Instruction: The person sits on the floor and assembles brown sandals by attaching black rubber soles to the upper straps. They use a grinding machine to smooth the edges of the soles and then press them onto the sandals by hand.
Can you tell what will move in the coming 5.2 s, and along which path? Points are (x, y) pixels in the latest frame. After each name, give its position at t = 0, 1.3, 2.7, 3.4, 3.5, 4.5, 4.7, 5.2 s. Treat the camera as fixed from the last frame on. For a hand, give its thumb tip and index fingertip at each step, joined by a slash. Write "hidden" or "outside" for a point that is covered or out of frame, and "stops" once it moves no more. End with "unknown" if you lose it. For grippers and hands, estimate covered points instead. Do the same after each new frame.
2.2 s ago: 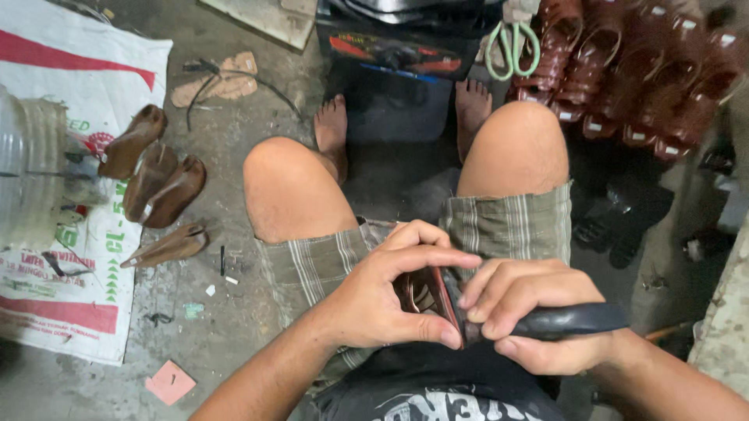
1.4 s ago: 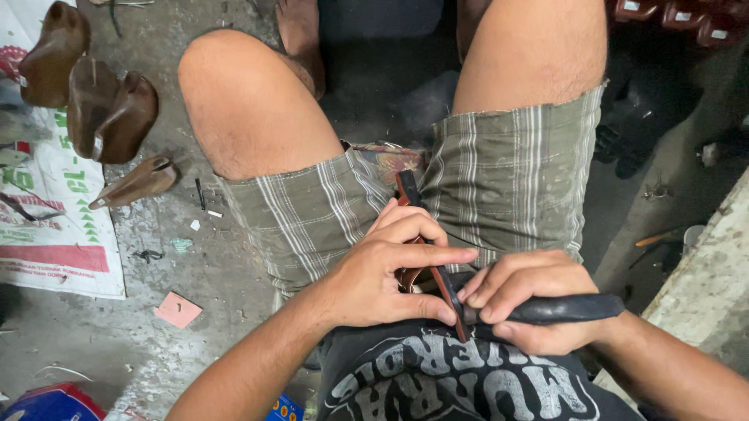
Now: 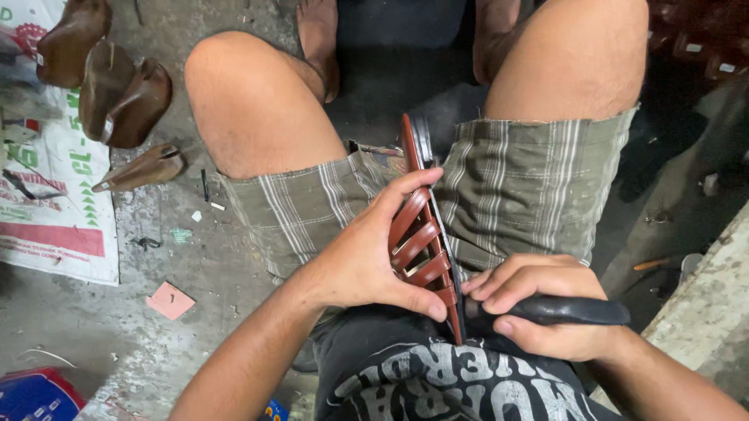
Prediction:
brown strappy sandal: (428, 234) (428, 241) (439, 265) (453, 277) (457, 278) (477, 304) (480, 302) (563, 218)
black-handled hammer: (544, 310) (544, 301) (557, 299) (575, 290) (577, 287) (583, 269) (586, 256) (589, 257)
left hand: (437, 316)/(430, 171) (445, 326)/(447, 216) (430, 322)/(421, 178) (450, 300)/(439, 176) (448, 298)/(435, 169) (452, 284)/(454, 198) (457, 288)/(461, 206) (518, 268)/(590, 134)
right hand: (499, 321)/(497, 308) (488, 319)/(485, 312) (503, 325)/(499, 313) (512, 317)/(508, 304) (514, 314)/(510, 301) (516, 299)/(512, 286) (522, 298)/(510, 286) (570, 287)/(557, 219)

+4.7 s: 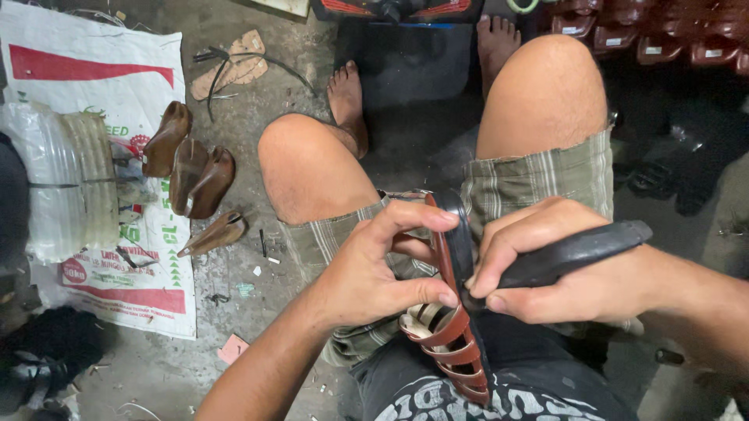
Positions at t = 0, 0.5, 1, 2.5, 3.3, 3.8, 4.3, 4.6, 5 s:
brown strappy sandal: (454, 306) (495, 225) (510, 197) (572, 231) outside outside outside stops
left hand: (446, 299)/(438, 225) (489, 275)/(503, 154) (441, 203)/(445, 173) unknown
right hand: (500, 304)/(488, 293) (564, 296)/(537, 231) (619, 167)/(596, 169) (588, 213)/(565, 222) (566, 27)/(598, 13) outside outside outside outside

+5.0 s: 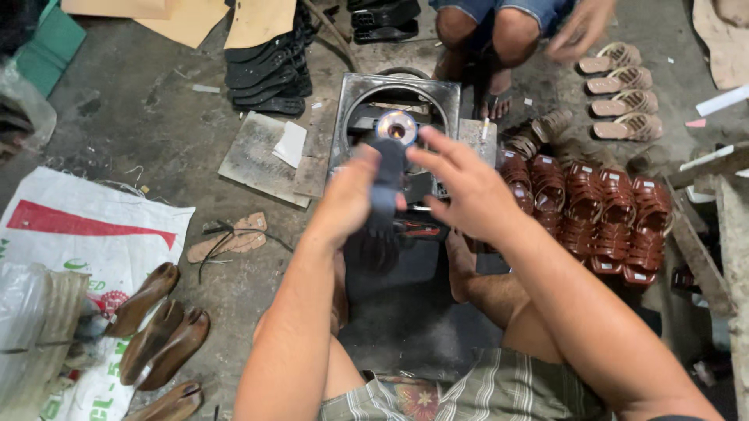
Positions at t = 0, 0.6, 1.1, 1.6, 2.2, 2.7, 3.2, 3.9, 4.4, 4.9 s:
black rubber sole: (386, 181) (401, 109) (401, 160) (387, 132) (397, 144) (440, 316) (505, 340) stops
brown strappy sandal: hidden hidden hidden hidden hidden outside (720, 249) (419, 158) (347, 99) (455, 118)
left hand: (370, 152)/(394, 172) (335, 156)/(305, 127) (372, 207)/(356, 182) (369, 169)/(350, 169) (382, 167)/(362, 160) (409, 289)/(410, 297) (481, 291)/(488, 229) (446, 260)/(421, 160) (445, 245)/(419, 200) (445, 247)/(425, 202)
right hand: (435, 201)/(421, 153) (433, 154)/(456, 118) (435, 184)/(435, 132) (438, 154)/(456, 107) (620, 194)/(636, 176) outside (722, 361)/(707, 353) (468, 196)/(468, 174) (372, 101)/(369, 88) (467, 116)/(463, 105)

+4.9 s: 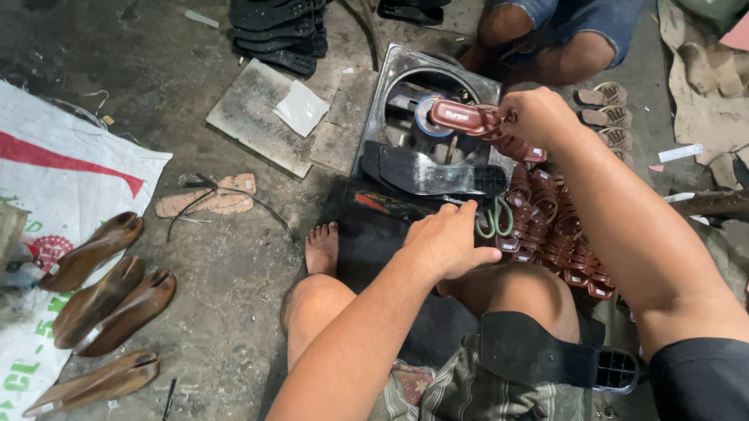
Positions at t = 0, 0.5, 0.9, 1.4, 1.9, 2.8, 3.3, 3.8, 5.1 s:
black rubber sole: (556, 357) (556, 357) (543, 358) (605, 410) outside outside outside outside outside
brown strappy sandal: (489, 126) (517, 264) outside outside outside outside outside (497, 389) (465, 416)
left hand: (496, 259)/(468, 208) (468, 239)/(457, 154) (460, 374)/(459, 319) outside/(422, 374) outside/(463, 419) outside outside outside/(384, 382) outside/(441, 387)
right hand: (502, 128)/(500, 116) (569, 263)/(551, 202) (591, 372)/(584, 363) outside outside outside outside (574, 409)/(572, 385) (531, 416)/(555, 397)

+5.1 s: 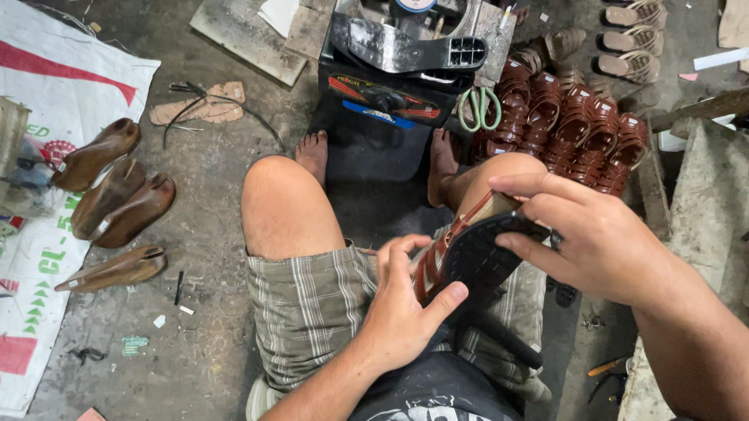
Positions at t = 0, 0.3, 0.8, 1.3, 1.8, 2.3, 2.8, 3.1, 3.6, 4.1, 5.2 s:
black rubber sole: (480, 263) (465, 288) (463, 298) (457, 295) (462, 298) (461, 238) (450, 230) (460, 233) (457, 233) (626, 306) (489, 221)
brown strappy sandal: (445, 251) (458, 244) (465, 255) (459, 253) (461, 255) (447, 263) (442, 244) (453, 243) (454, 242) (615, 325) (484, 254)
left hand: (461, 284)/(427, 234) (456, 265)/(449, 236) (459, 280)/(458, 240) (441, 271)/(441, 245) (450, 268)/(448, 247) (375, 221)/(362, 184) (497, 256)/(505, 234) (503, 253)/(499, 238) (497, 247)/(491, 234) (591, 323)/(591, 282) (480, 276)/(462, 240)
right hand: (506, 248)/(531, 227) (490, 261)/(503, 236) (503, 270)/(503, 258) (495, 275)/(497, 259) (489, 264)/(478, 252) (505, 285)/(518, 241) (503, 261)/(514, 231) (518, 261)/(518, 235) (538, 263)/(526, 238) (686, 379)/(704, 322) (481, 267)/(483, 248)

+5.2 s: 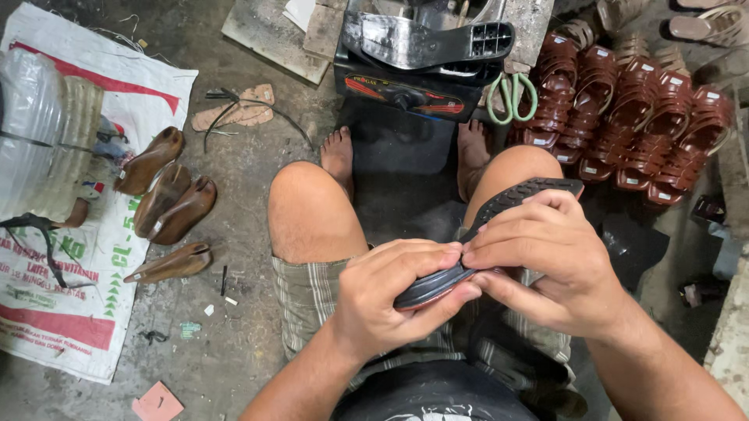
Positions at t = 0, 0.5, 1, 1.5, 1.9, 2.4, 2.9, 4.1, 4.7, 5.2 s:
black-handled hammer: (515, 351) (515, 351) (515, 351) (515, 351) (515, 351) (515, 351) (515, 351) (509, 329) (512, 385) (512, 378)
black rubber sole: (486, 228) (452, 208) hidden hidden hidden hidden hidden (423, 314) (432, 307) (440, 297)
brown strappy sandal: (480, 263) (476, 208) (448, 207) (435, 260) (438, 260) (445, 130) outside (403, 309) (416, 306) (423, 296)
left hand: (474, 288)/(451, 250) (385, 234)/(409, 205) (423, 266)/(428, 233) (403, 240)/(415, 215) (407, 236)/(416, 211) (357, 152)/(383, 135) (409, 126)/(412, 116) (422, 314)/(397, 225) (430, 373)/(424, 249) (438, 366)/(433, 243)
right hand: (481, 276)/(479, 256) (487, 269)/(503, 241) (487, 262)/(468, 234) (480, 272)/(471, 269) (484, 272)/(473, 258) (512, 203)/(527, 154) (467, 15)/outside (507, 343)/(496, 310) (471, 386)/(466, 369) (468, 374)/(463, 362)

